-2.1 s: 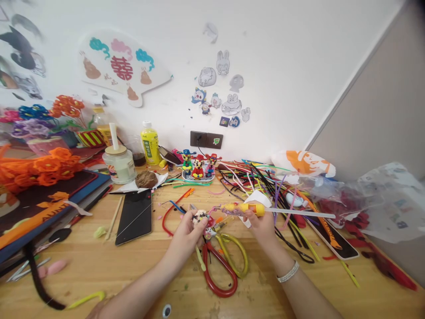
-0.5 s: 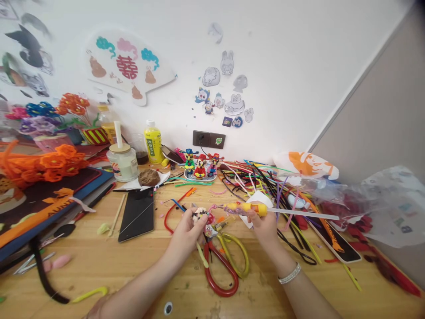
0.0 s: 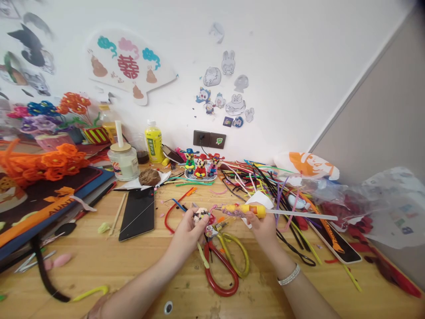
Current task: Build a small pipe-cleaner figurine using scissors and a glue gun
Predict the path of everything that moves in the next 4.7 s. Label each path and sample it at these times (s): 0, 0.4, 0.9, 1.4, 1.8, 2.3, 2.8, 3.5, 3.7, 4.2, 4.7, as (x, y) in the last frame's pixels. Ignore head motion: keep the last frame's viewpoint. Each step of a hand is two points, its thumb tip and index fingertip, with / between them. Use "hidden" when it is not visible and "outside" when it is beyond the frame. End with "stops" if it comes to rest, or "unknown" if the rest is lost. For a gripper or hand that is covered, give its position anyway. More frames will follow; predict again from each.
small pink and cream pipe-cleaner figurine: (203, 217) (204, 218) (203, 217) (201, 214) (198, 214) (204, 224) (206, 221) (206, 221) (209, 223) (210, 231) (210, 228)
yellow glue gun: (244, 210) (244, 210) (246, 209) (236, 210) (230, 216) stops
pale yellow pipe cleaner: (203, 255) (203, 255) (202, 254) (203, 253) (204, 252) (199, 265) (221, 243) (229, 210) (230, 210) (231, 208) (235, 204)
left hand: (212, 214)/(206, 216) (213, 216)/(207, 216) (210, 213)/(204, 217) (208, 211)/(203, 216) (205, 209)/(201, 221) (208, 216)/(203, 228) (211, 217)/(208, 224) (210, 216)/(207, 214) (214, 219)/(207, 218) (215, 219)/(209, 225) (213, 218)/(207, 222)
right hand: (245, 211)/(246, 212) (245, 210)/(246, 212) (246, 210)/(246, 210) (239, 213)/(238, 204) (238, 224)/(226, 218) (201, 268)/(198, 265) (224, 241)/(220, 243) (235, 213)/(231, 213) (237, 212)/(232, 212) (239, 216)/(234, 211) (241, 207)/(237, 209)

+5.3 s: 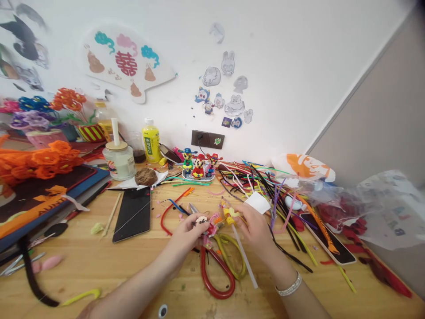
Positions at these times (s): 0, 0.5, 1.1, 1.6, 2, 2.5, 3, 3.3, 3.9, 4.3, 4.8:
small pink and cream pipe-cleaner figurine: (207, 226) (206, 228) (207, 230) (208, 233) (209, 233) (209, 234) (207, 231) (208, 233) stops
pale yellow pipe cleaner: (232, 213) (229, 213) (224, 220) (222, 222) (222, 222) (222, 224) (222, 224) (222, 224) (222, 227) (223, 228) (220, 224)
left hand: (213, 221)/(211, 220) (214, 224)/(211, 224) (214, 227)/(212, 226) (215, 229)/(213, 229) (215, 232)/(216, 227) (215, 236)/(218, 227) (216, 235)/(217, 227) (217, 238)/(220, 227) (217, 240)/(222, 227) (217, 241)/(223, 230) (216, 237)/(220, 225)
right hand: (235, 216)/(231, 214) (234, 217)/(229, 224) (227, 222)/(229, 233) (226, 223)/(232, 235) (226, 225)/(229, 236) (227, 225)/(228, 232) (224, 228)/(223, 223) (225, 227)/(223, 225) (228, 229)/(222, 226) (227, 228)/(221, 229) (225, 229)/(221, 224)

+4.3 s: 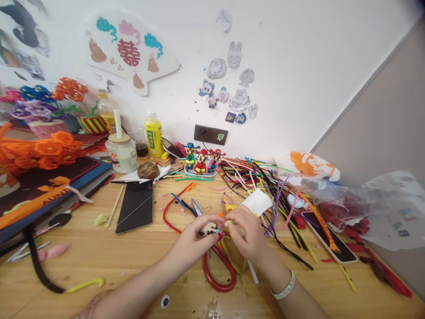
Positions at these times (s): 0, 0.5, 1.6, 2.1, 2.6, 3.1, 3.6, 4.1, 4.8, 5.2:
small pink and cream pipe-cleaner figurine: (212, 230) (212, 230) (194, 209) (196, 207) (206, 216) (201, 216) (196, 213) (197, 214) (202, 217) (201, 216)
pale yellow pipe cleaner: (228, 223) (225, 219) (215, 201) (219, 204) stops
small yellow and black pipe-cleaner piece: hidden hidden hidden (231, 207) (228, 216) (222, 220) (218, 223) (223, 219) stops
left hand: (220, 235)/(226, 225) (219, 232)/(223, 221) (203, 203)/(200, 204) (205, 205)/(201, 200) (216, 215)/(209, 211) (217, 217)/(205, 209) (215, 216)/(202, 208) (215, 219)/(202, 207) (220, 223)/(207, 212) (218, 224)/(204, 208)
right hand: (230, 224)/(223, 224) (228, 224)/(224, 219) (221, 223)/(217, 221) (232, 214)/(227, 204) (230, 216)/(233, 229) (219, 222)/(221, 226) (217, 228)/(217, 228) (220, 223)/(221, 228) (220, 222)/(223, 229) (223, 227)/(222, 231)

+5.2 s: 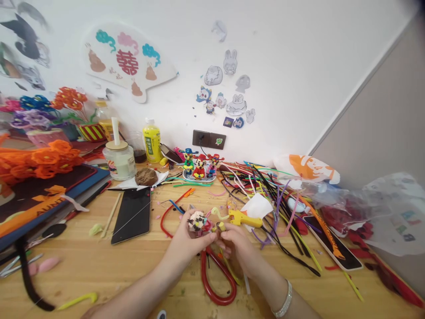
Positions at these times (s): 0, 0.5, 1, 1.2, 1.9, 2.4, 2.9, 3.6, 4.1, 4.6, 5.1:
small pink and cream pipe-cleaner figurine: (199, 224) (192, 222) (199, 223) (200, 225) (205, 228) stops
left hand: (217, 232)/(202, 215) (208, 226)/(197, 214) (211, 233)/(204, 219) (215, 226)/(206, 222) (219, 232)/(210, 224) (219, 232)/(211, 223) stops
right hand: (222, 235)/(221, 240) (227, 236)/(222, 235) (219, 227)/(218, 234) (227, 223)/(230, 238) (227, 224)/(230, 239) (225, 226)/(228, 240) (225, 226)/(225, 235) (224, 229)/(226, 233) (228, 226)/(228, 229) stops

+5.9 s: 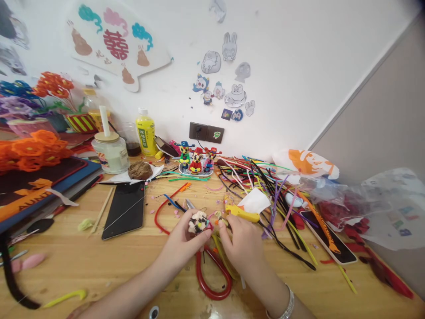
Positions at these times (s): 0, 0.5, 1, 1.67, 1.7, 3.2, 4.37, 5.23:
small pink and cream pipe-cleaner figurine: (199, 224) (199, 224) (200, 224) (200, 224) (200, 224) (196, 223) (171, 200) (166, 194)
scissors with red and yellow handles: (209, 248) (209, 248) (209, 248) (209, 248) (209, 248) (209, 248) (204, 235) hidden
left hand: (214, 228)/(206, 221) (214, 229)/(206, 221) (214, 229)/(206, 221) (213, 230)/(206, 221) (213, 230)/(206, 221) (209, 223)/(203, 217) (179, 196)/(175, 205) (174, 194)/(174, 194)
right hand: (223, 222)/(224, 227) (223, 222)/(224, 225) (223, 223)/(223, 225) (222, 223)/(223, 226) (222, 224)/(223, 226) (229, 215)/(227, 219) (215, 250)/(211, 223) unknown

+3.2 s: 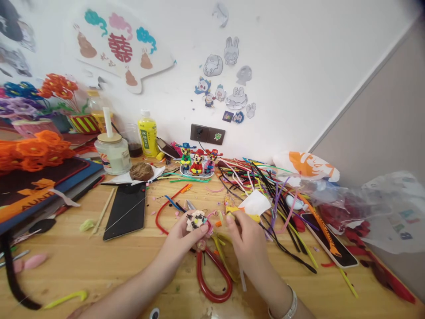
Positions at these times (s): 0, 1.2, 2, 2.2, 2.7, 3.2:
small pink and cream pipe-cleaner figurine: (198, 224) (173, 201) (168, 195) (172, 199) (177, 205) (179, 208)
scissors with red and yellow handles: (209, 250) (205, 237) hidden hidden hidden (217, 226)
left hand: (210, 224)/(204, 219) (181, 197)/(177, 206) (177, 195)/(176, 196) (181, 198)/(181, 197) (191, 204)/(187, 207) (193, 205)/(188, 209)
right hand: (230, 217)/(228, 221) (216, 251)/(212, 224) unknown

